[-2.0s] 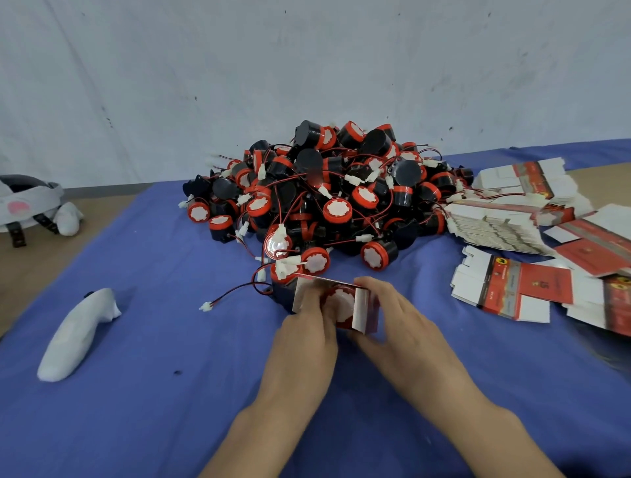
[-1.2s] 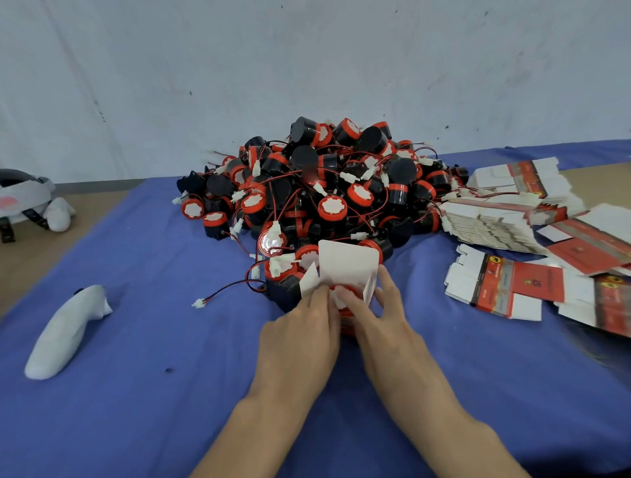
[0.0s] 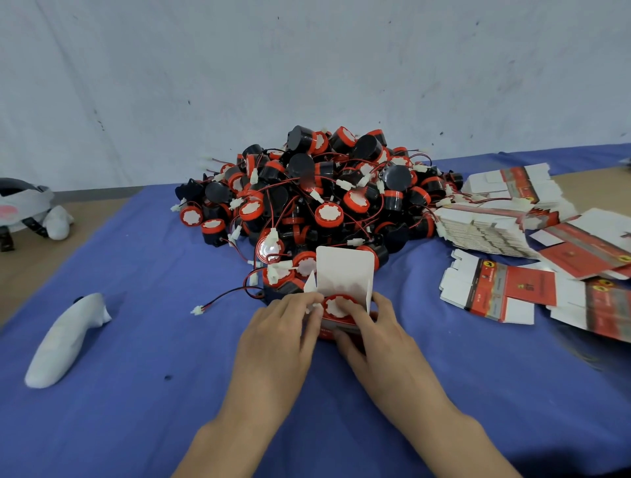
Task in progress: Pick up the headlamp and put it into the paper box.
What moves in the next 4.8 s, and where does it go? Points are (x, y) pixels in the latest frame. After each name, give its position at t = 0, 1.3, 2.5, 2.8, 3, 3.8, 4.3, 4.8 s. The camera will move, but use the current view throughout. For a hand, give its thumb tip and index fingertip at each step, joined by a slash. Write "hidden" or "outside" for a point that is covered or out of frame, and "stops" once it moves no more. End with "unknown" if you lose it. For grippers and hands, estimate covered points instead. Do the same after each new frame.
left hand: (320, 311)/(323, 298) (326, 287)/(334, 281) (305, 321)/(316, 292) (308, 315)/(314, 297) (309, 311)/(311, 298) (319, 317)/(336, 276) (292, 301)/(306, 284) (317, 311)/(327, 305)
right hand: (335, 330)/(334, 297) (333, 322)/(329, 302) (328, 319)/(348, 296) (329, 318)/(348, 298) (325, 311)/(347, 281) (327, 316)/(345, 292) (362, 292)/(354, 261) (357, 300)/(355, 310)

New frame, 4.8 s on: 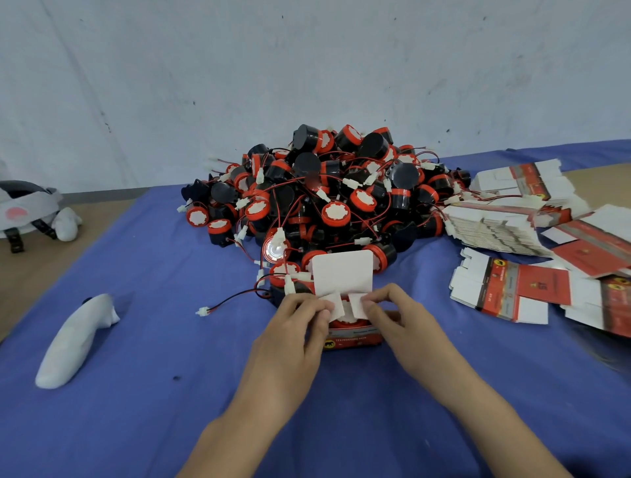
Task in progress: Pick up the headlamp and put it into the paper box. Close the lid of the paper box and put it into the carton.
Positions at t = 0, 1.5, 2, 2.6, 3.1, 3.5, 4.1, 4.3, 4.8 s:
red and white paper box: (347, 310) (348, 324) (350, 325) (352, 324) (351, 331) (350, 330) stops
left hand: (326, 311)/(336, 305) (338, 323)/(342, 313) (347, 339)/(349, 315) (352, 351)/(348, 304) (335, 319)/(345, 297) (336, 332)/(349, 305) (341, 342)/(341, 326) (337, 341)/(340, 329) (340, 344)/(342, 334)
right hand: (366, 300)/(364, 310) (365, 316)/(352, 309) (354, 333)/(346, 319) (358, 340)/(347, 302) (365, 317)/(348, 302) (370, 324)/(345, 303) (362, 342)/(353, 326) (363, 340)/(354, 327) (369, 340)/(351, 329)

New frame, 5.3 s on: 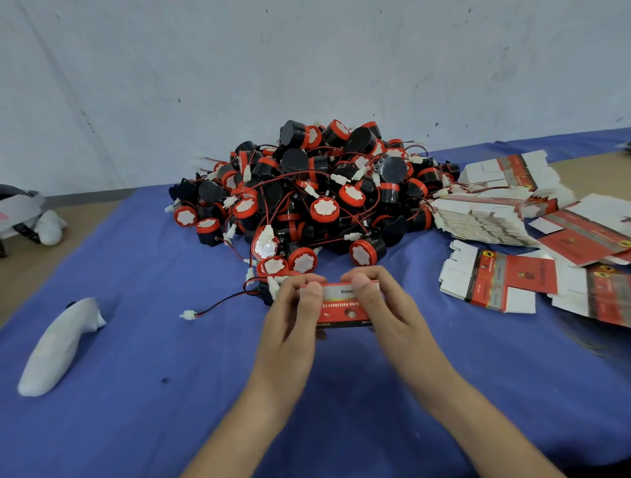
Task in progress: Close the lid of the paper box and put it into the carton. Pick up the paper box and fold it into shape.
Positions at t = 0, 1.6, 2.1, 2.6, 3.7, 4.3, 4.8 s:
red and black headlamp: (279, 289) (279, 289) (279, 289) (279, 289) (331, 294) (342, 301) (305, 276)

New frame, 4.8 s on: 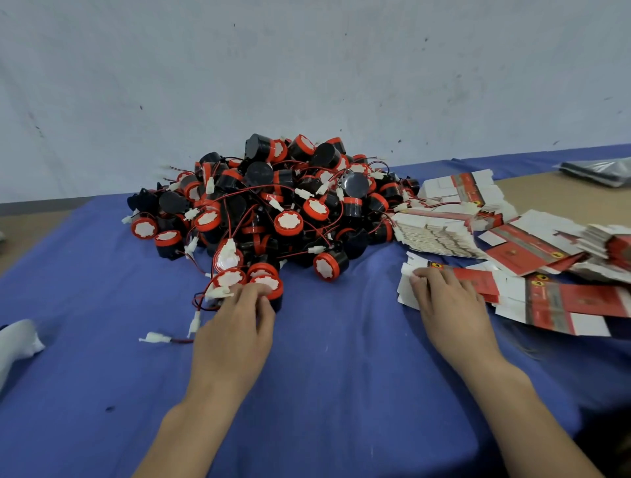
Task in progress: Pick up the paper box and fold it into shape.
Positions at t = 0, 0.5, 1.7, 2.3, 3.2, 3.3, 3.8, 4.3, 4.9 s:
red and white paper box: (449, 285) (344, 287) (305, 289) (317, 311) (309, 319) (308, 321) (315, 328) stops
left hand: (262, 298)/(268, 291) (331, 288)/(324, 262) (341, 305)/(287, 245) (276, 271)/(316, 276) (298, 300)/(310, 271) (293, 302)/(304, 276) (308, 304)/(316, 275) (306, 308)/(297, 283) (318, 298)/(323, 277)
right hand: (420, 281)/(417, 278) (399, 254)/(372, 265) (320, 282)/(310, 248) (337, 290)/(302, 283) (319, 302)/(305, 282) (314, 305)/(302, 305) (322, 309)/(313, 268) (326, 309)/(307, 277) (326, 321)/(316, 296)

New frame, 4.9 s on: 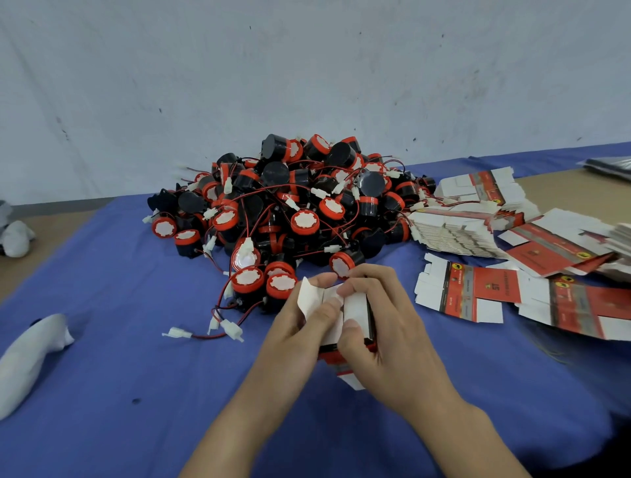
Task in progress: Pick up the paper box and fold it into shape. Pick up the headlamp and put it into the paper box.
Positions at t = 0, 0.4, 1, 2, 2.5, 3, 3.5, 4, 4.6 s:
red and white paper box: (337, 323) (322, 319) (353, 314) (346, 323) (345, 316) (321, 294) (343, 315) (364, 315) (350, 322)
left hand: (339, 296)/(342, 276) (315, 287)/(327, 270) (321, 280)/(359, 278) (352, 309)/(348, 288) (339, 297)/(356, 272) (332, 290)/(339, 276) (351, 352)/(364, 356) (261, 310)/(263, 284) (245, 289)/(254, 289)
right hand: (346, 319)/(336, 295) (314, 321)/(317, 281) (360, 309)/(347, 276) (323, 331)/(333, 283) (333, 322)/(336, 267) (371, 314)/(350, 258) (361, 310)/(362, 264) (370, 301)/(384, 253) (388, 278)/(402, 234)

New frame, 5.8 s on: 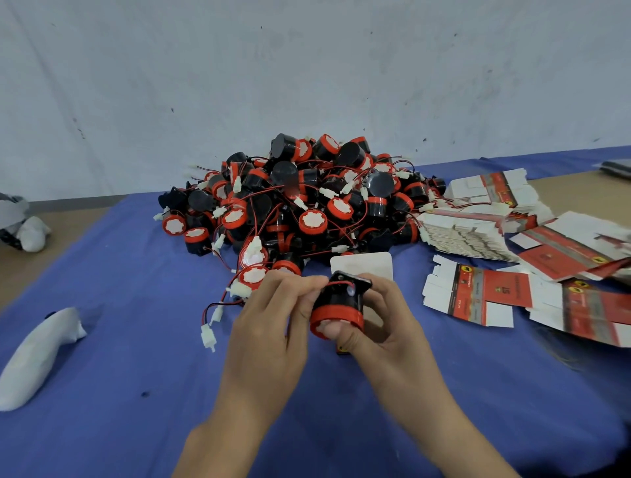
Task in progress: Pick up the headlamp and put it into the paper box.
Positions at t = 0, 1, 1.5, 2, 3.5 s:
red and black headlamp: (338, 307) (357, 289) (350, 293) (329, 289) (316, 291)
left hand: (310, 291)/(323, 277) (356, 296)/(347, 258) (330, 288)/(339, 274) (306, 277)/(324, 282) (290, 279)/(300, 272)
right hand: (322, 330)/(338, 283) (372, 289)/(351, 282) (347, 292)/(342, 272) (359, 301)/(335, 284) (353, 336)/(376, 261)

